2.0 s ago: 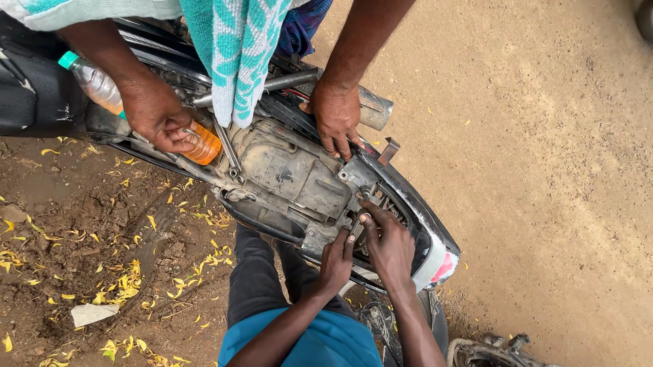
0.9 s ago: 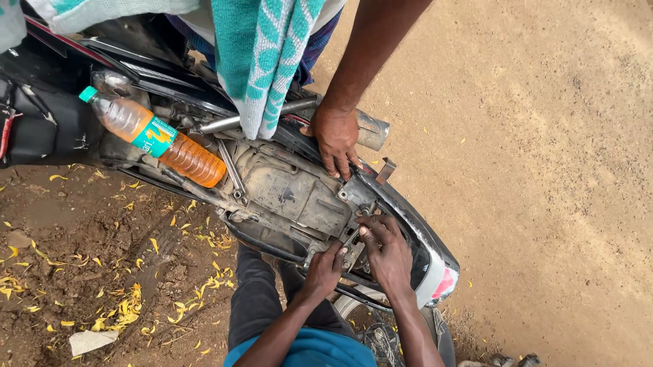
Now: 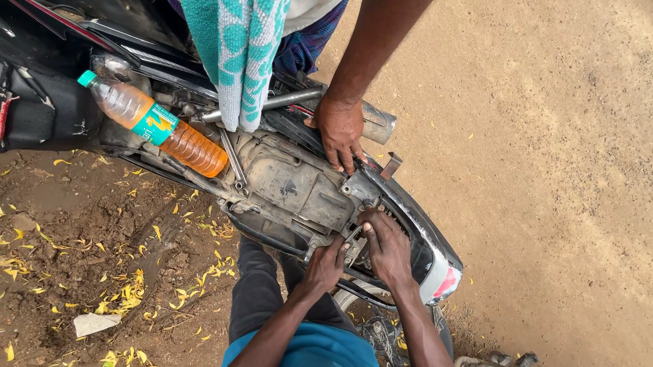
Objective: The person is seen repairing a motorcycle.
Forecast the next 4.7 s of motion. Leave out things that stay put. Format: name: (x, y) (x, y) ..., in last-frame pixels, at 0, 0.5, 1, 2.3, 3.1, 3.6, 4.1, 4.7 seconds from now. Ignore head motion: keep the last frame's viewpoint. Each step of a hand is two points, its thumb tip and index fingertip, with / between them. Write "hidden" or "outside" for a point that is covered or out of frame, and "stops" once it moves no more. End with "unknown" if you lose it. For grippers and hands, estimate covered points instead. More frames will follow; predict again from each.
right hand: (364, 223)/(361, 222) (365, 226)/(360, 224) (365, 226)/(362, 218) (364, 226)/(364, 213) (366, 226)/(364, 213) (366, 226)/(363, 213) (404, 214)/(432, 167) (457, 347)/(427, 291)

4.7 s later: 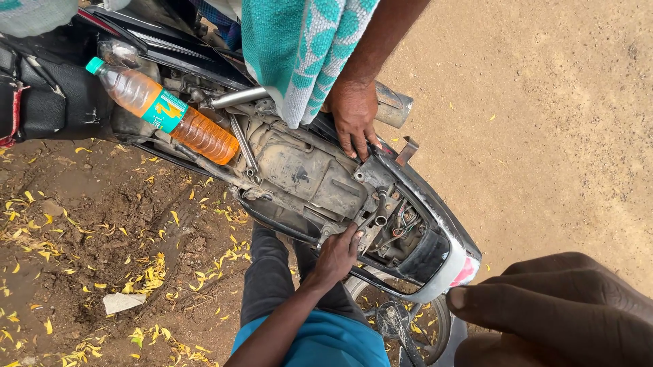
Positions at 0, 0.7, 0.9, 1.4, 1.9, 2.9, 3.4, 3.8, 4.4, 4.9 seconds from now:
T-shaped metal socket wrench: (367, 222) (366, 221) (366, 221) (367, 221) (366, 221) (358, 225) (358, 233) (360, 231) (320, 237) (235, 195)
left hand: (358, 234)/(357, 226) (358, 235)/(358, 228) (359, 234)/(358, 229) (359, 233)/(357, 229) (357, 234)/(357, 227) (355, 238)/(350, 238) (350, 241)/(348, 235) (355, 241)/(352, 240) (314, 247)/(313, 238) (228, 219)/(231, 214)
right hand: (478, 351)/(446, 291) (494, 364)/(464, 299) (450, 351)/(433, 279) (451, 352)/(430, 274) (421, 203)/(425, 178) (369, 207)/(362, 204) (368, 215)/(368, 209) (371, 216)/(367, 212) (322, 229)/(318, 218) (320, 184)/(309, 175)

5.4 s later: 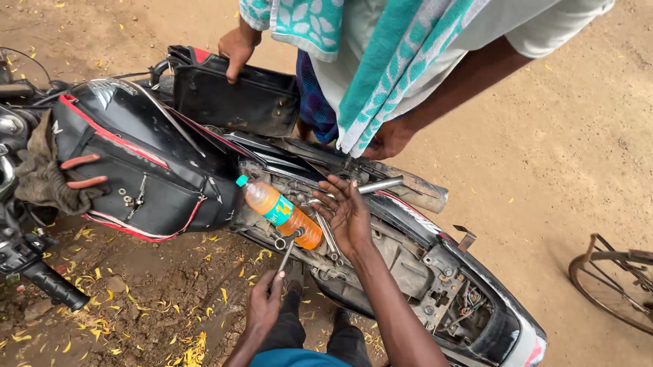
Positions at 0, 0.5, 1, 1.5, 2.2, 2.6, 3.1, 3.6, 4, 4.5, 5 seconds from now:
T-shaped metal socket wrench: (287, 255) (282, 259) (288, 255) (285, 257) (314, 265) (310, 266) (317, 260) (429, 253) (434, 259) (436, 254) (431, 254)
small metal bolt: hidden hidden hidden (317, 234) (410, 280) (412, 281) hidden hidden hidden hidden hidden
left hand: (280, 276)/(282, 274) (274, 280)/(280, 276) (280, 276)/(282, 272) (280, 273)/(278, 275) (301, 280)/(299, 278) (299, 281)/(296, 282) (306, 276)/(304, 272) (424, 263)/(426, 249) (421, 262)/(423, 250) (420, 265)/(421, 247) (418, 266)/(418, 239)
right hand: (356, 183)/(331, 179) (339, 175)/(312, 175) (336, 176)/(312, 169) (327, 223)/(312, 229) (409, 288)/(414, 283) (413, 285)/(417, 282) (412, 280)/(416, 281) (413, 280)/(417, 280) (411, 282)/(416, 285) (410, 277)/(409, 288) (414, 277)/(409, 287)

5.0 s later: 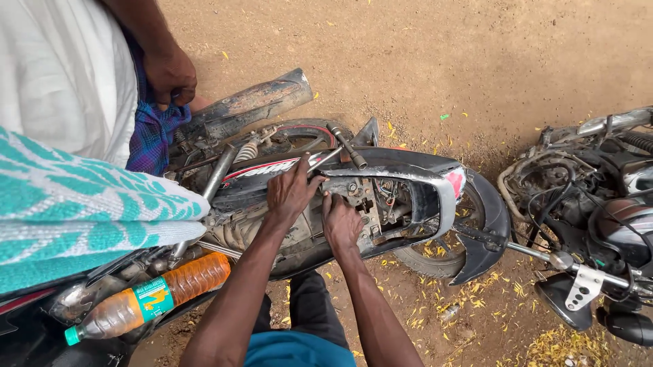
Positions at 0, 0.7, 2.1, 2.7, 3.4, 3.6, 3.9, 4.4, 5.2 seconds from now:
T-shaped metal socket wrench: (325, 158) (324, 158) (322, 149) (309, 212) (310, 235) (321, 245) (323, 237) (311, 230) (300, 190)
left hand: (323, 180)/(305, 154) (321, 184)/(300, 155) (321, 177)/(303, 152) (290, 226)/(290, 219) (287, 247)/(287, 242) (301, 257)/(301, 256) (307, 249)/(306, 250) (298, 243)/(298, 240) (278, 175)/(275, 162)
right hand: (328, 193)/(333, 202) (319, 200)/(335, 202) (317, 193)/(332, 195) (354, 217)/(341, 198) (338, 249)/(338, 229) (341, 254)/(341, 237) (342, 239)/(342, 225) (325, 227)/(332, 216) (317, 225)/(319, 212)

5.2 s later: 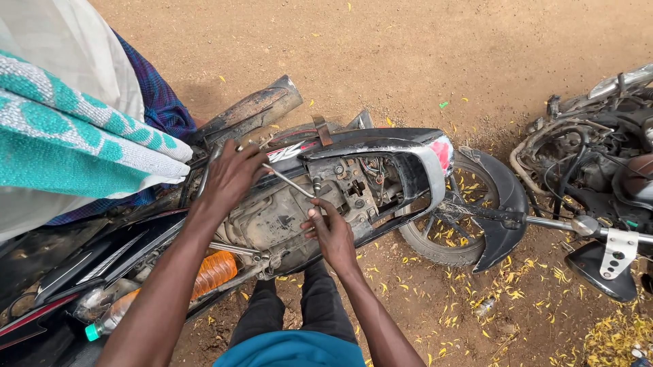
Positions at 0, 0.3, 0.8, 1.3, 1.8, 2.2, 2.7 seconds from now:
T-shaped metal socket wrench: (291, 182) (310, 170) (317, 164) (320, 165) (332, 216) (267, 211) (289, 191)
left hand: (268, 172)/(263, 162) (302, 145)/(314, 123) (323, 206)/(315, 197) (321, 208)/(318, 202) (322, 209)/(319, 199) (310, 222)/(308, 204) (332, 225)/(338, 204)
right hand: (310, 211)/(312, 202) (316, 201)/(312, 197) (321, 216)/(315, 209) (344, 164)/(320, 149) (349, 224)/(348, 221) (303, 219)/(279, 217) (232, 211)/(226, 202)

